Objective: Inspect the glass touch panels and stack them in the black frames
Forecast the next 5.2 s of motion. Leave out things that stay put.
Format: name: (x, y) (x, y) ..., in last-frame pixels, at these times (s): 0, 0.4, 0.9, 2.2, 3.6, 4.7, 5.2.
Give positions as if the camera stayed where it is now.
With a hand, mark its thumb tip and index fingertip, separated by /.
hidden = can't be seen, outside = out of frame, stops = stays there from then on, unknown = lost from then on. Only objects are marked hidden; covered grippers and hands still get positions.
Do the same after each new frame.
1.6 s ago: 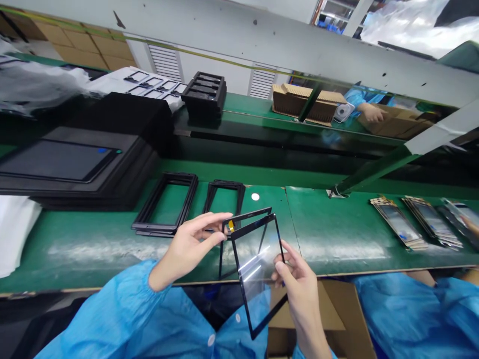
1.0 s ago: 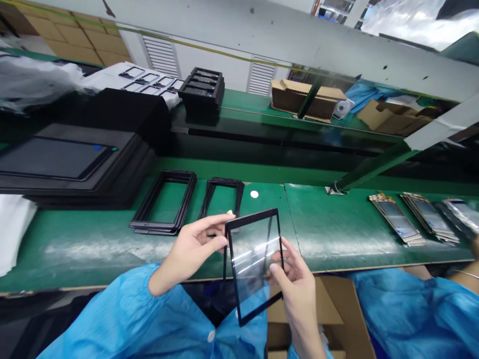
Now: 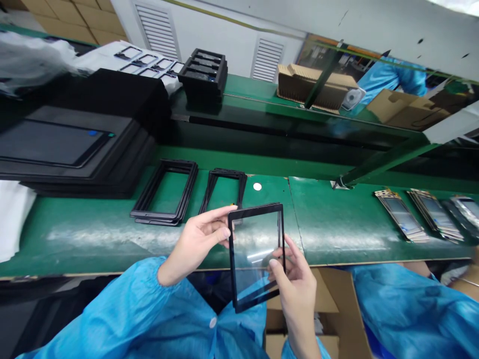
black-bordered glass touch panel: (257, 256) (258, 258) (257, 256) (245, 265) (232, 269) (245, 264) (243, 270)
black plastic frame: (256, 254) (256, 255) (254, 254) (245, 265) (232, 269) (245, 264) (243, 270)
left hand: (233, 228)/(235, 207) (234, 228)/(236, 208) (233, 227)/(235, 206) (238, 245)/(246, 226) (248, 252)/(262, 245) (234, 236)/(235, 222) (240, 244)/(251, 239)
right hand: (274, 257)/(282, 237) (274, 257)/(283, 237) (271, 256)/(280, 237) (281, 239)/(268, 237) (270, 256)/(265, 242) (302, 238)/(286, 230) (282, 253)/(277, 249)

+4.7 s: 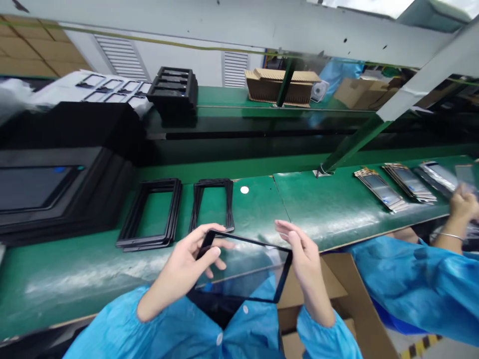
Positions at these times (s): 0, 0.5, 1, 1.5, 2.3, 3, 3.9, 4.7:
black-bordered glass touch panel: (241, 268) (235, 277) (123, 212) outside (41, 144) stops
black plastic frame: (241, 268) (235, 277) (123, 212) outside (41, 144) stops
black-bordered glass touch panel: hidden hidden hidden hidden (328, 222) (293, 242) (255, 270) (251, 266)
black plastic frame: hidden hidden hidden hidden (153, 219) (218, 208) (242, 242) (251, 261)
left hand: (223, 244)/(224, 230) (230, 251)/(241, 243) (107, 189)/(91, 162) outside (178, 186)/(179, 181) (198, 186)/(198, 174) (224, 234)/(226, 218) (227, 238)/(226, 218)
right hand: (288, 231)/(275, 227) (272, 250)/(268, 247) (264, 220)/(260, 212) (255, 229)/(254, 225) (290, 214)/(292, 207) (312, 261)/(305, 253) (266, 258)/(276, 233) (266, 257)/(277, 234)

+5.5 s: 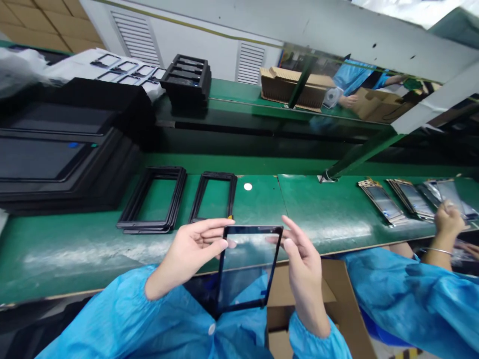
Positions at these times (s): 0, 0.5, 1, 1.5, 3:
black-bordered glass touch panel: (249, 267) (247, 277) (236, 257) (238, 258) (242, 280)
black plastic frame: (249, 267) (247, 277) (237, 257) (237, 258) (241, 280)
left hand: (232, 240)/(234, 224) (227, 244)/(233, 228) (211, 232)/(209, 219) (207, 233)/(203, 221) (237, 259)/(246, 223)
right hand: (286, 239)/(285, 220) (276, 239)/(271, 235) (287, 238)/(274, 244) (289, 240)/(278, 237) (249, 245)/(243, 258)

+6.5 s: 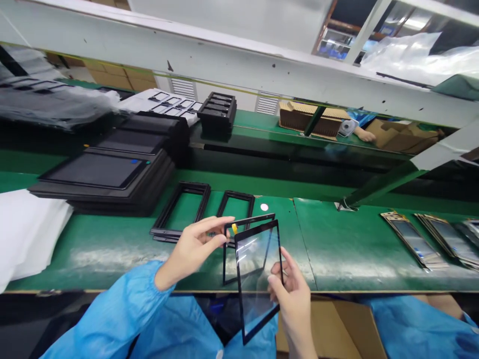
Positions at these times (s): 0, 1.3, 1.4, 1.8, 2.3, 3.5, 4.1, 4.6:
black-bordered glass touch panel: (260, 279) (256, 280) (255, 286) (253, 293) (252, 275) (251, 289) (252, 298) (252, 304)
black plastic frame: (249, 249) (255, 281) (254, 288) (250, 295) (251, 276) (249, 290) (249, 299) (249, 306)
left hand: (228, 235)/(234, 220) (240, 249)/(243, 231) (240, 255)/(244, 236) (235, 258)/(241, 241) (237, 248)/(237, 236) (254, 264)/(265, 259) (252, 257)/(254, 247) (252, 281)/(263, 254)
right hand: (271, 272)/(280, 250) (286, 267)/(294, 244) (292, 258)/(292, 240) (288, 255)/(283, 251) (293, 262)/(278, 266) (284, 272)/(278, 262) (298, 263)/(279, 277) (272, 266)/(261, 280)

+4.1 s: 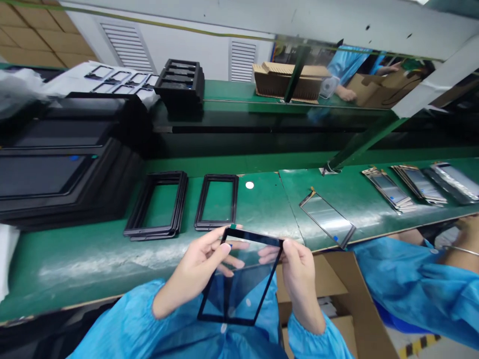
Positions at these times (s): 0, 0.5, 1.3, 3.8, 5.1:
black-bordered glass touch panel: (241, 277) (241, 284) (245, 264) (9, 173) (9, 173)
black plastic frame: (241, 277) (241, 284) (245, 264) (9, 173) (9, 173)
black-bordered glass touch panel: (327, 219) (327, 219) (327, 219) (289, 265) (247, 258)
black plastic frame: hidden hidden hidden (212, 203) (233, 243)
left hand: (234, 240)/(237, 229) (237, 264)/(247, 235) (233, 244)/(244, 236) (213, 175)/(210, 170) (215, 231)/(219, 212)
right hand: (282, 236)/(266, 252) (255, 245)/(246, 261) (283, 248)/(282, 241) (292, 263)/(305, 243) (259, 248)/(269, 225)

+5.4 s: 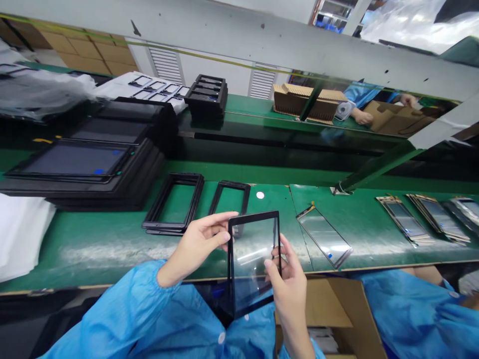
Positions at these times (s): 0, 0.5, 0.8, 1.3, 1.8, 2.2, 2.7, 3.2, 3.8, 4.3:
black-bordered glass touch panel: (256, 262) (255, 262) (253, 267) (252, 279) (246, 265) (247, 265) (249, 275) (241, 277) (249, 284) (254, 264)
black plastic frame: (253, 260) (253, 260) (253, 267) (252, 279) (246, 265) (247, 265) (249, 275) (241, 277) (249, 284) (254, 264)
left hand: (235, 234)/(238, 214) (236, 231)/(237, 212) (237, 241)/(240, 226) (231, 245)/(236, 231) (228, 239)/(226, 223) (227, 239)/(219, 224) (245, 250)/(254, 247) (251, 249)/(261, 243) (246, 255)/(249, 233) (232, 238)/(228, 223)
right hand: (267, 258)/(279, 237) (267, 258)/(279, 237) (285, 248)/(290, 228) (284, 245)/(279, 242) (294, 248)/(280, 260) (297, 247)/(286, 258) (285, 257)/(279, 253) (288, 249)/(270, 241) (284, 248)/(271, 267) (306, 254)/(291, 244)

